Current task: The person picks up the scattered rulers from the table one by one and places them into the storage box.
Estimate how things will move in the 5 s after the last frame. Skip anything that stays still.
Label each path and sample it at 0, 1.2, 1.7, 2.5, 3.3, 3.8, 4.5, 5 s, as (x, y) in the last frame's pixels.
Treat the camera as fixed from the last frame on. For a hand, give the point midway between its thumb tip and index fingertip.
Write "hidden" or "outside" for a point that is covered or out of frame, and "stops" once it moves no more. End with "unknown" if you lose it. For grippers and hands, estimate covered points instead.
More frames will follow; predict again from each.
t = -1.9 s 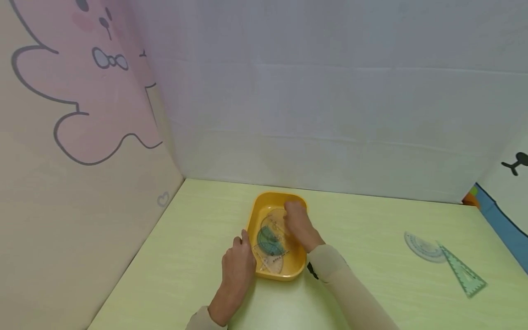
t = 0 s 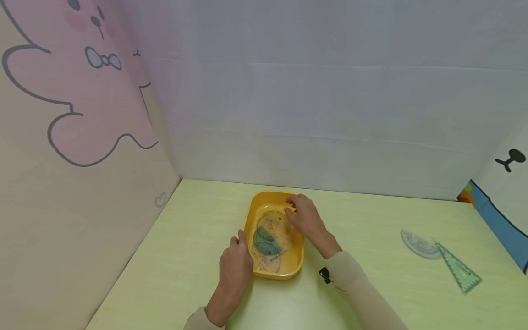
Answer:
right hand: (284, 206) (312, 204) (320, 208) (338, 215) (357, 220) (368, 224) (384, 227) (393, 229)

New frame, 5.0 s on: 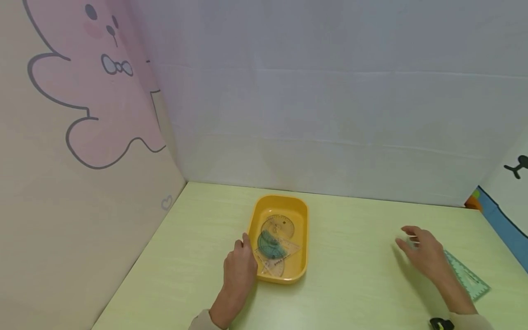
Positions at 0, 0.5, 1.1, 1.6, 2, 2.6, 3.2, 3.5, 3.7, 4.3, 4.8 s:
clear semicircular protractor: (412, 243) (412, 243) (424, 246) (425, 248) (425, 251) (424, 251) (426, 251) (426, 254) (426, 255) (423, 252) (416, 249)
right hand: (398, 234) (412, 238) (424, 244) (424, 250) (423, 249) (424, 249) (424, 249) (427, 248) (431, 248) (429, 241) (421, 236)

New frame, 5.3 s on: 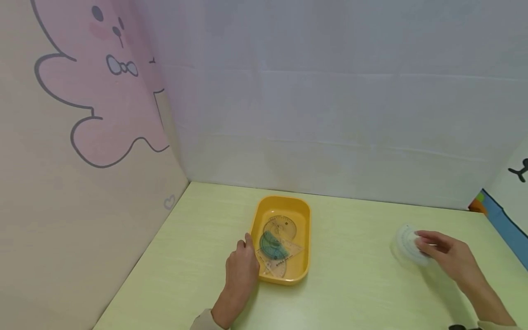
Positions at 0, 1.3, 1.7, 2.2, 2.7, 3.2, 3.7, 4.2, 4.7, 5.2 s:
clear semicircular protractor: (412, 245) (390, 233) (379, 230) (366, 224) (359, 222) (349, 220) (336, 219) (326, 216) (313, 218) (298, 228)
right hand: (416, 236) (394, 227) (382, 224) (367, 219) (359, 216) (349, 214) (337, 213) (327, 211) (313, 214) (300, 222)

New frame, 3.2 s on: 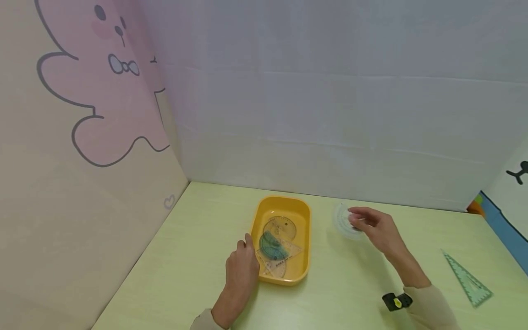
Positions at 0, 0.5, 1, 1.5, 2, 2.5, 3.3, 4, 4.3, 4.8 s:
clear semicircular protractor: (349, 221) (336, 220) (327, 217) (313, 219) (298, 228) (290, 237) (277, 248) (273, 258) (274, 260) (273, 262)
right hand: (349, 215) (337, 213) (327, 211) (313, 214) (300, 222) (292, 230) (278, 244) (273, 255) stops

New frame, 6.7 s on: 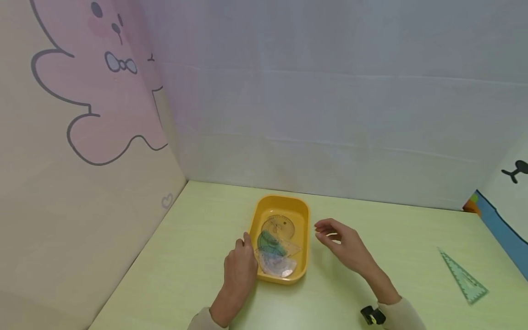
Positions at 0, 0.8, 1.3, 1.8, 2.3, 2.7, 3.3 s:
right hand: (314, 231) (336, 230) (351, 229) (363, 229) (373, 231) (381, 233) (400, 240)

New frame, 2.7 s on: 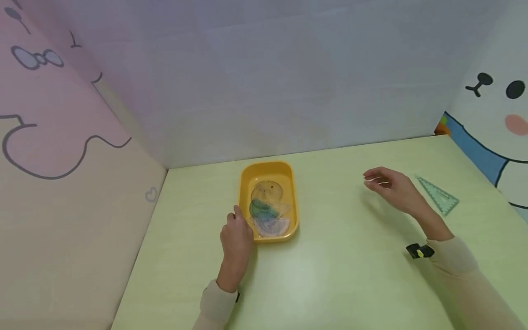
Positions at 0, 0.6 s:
right hand: (364, 180) (381, 182)

